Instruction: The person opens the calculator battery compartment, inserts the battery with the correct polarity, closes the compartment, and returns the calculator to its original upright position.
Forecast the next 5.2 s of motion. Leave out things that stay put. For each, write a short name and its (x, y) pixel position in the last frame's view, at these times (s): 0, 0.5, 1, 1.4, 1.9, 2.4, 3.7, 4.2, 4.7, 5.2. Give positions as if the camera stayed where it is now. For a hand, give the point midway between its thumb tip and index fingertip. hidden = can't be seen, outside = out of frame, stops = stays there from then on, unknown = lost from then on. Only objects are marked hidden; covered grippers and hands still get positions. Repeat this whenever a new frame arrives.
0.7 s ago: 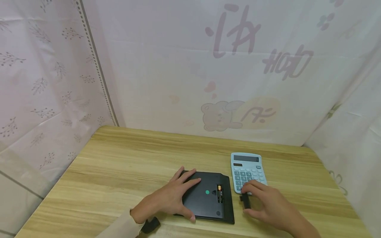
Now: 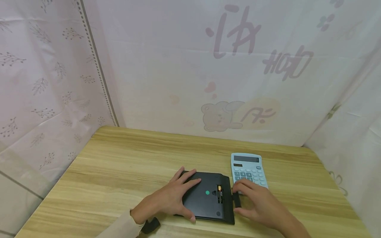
small black battery cover: (236, 200) (230, 196) (227, 193) (226, 194) (226, 194) (223, 195) stops
right hand: (238, 201) (233, 195) (229, 194) (229, 196) (228, 196) (225, 195) (226, 198) (227, 196) (226, 183) (227, 176)

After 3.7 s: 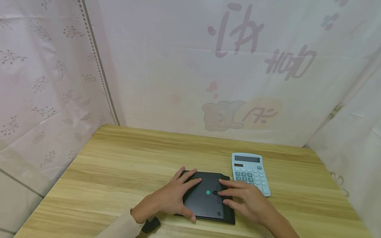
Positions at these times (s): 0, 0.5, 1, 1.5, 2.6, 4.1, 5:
black desktop calculator: (205, 196) (205, 196) (205, 196) (205, 196) (205, 196) (214, 182) (208, 165)
right hand: (227, 198) (228, 196) (227, 183) (227, 176) (223, 176) (240, 164) (243, 152)

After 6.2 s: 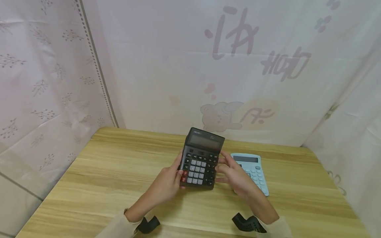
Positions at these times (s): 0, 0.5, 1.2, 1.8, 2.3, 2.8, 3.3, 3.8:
black desktop calculator: (201, 160) (199, 163) (199, 167) (199, 168) (198, 168) (198, 168) (199, 168) hidden
left hand: (190, 160) (187, 163) (188, 166) (188, 167) stops
right hand: (223, 158) (222, 160) (221, 161) (221, 164) (221, 163) (220, 164) (220, 167) unknown

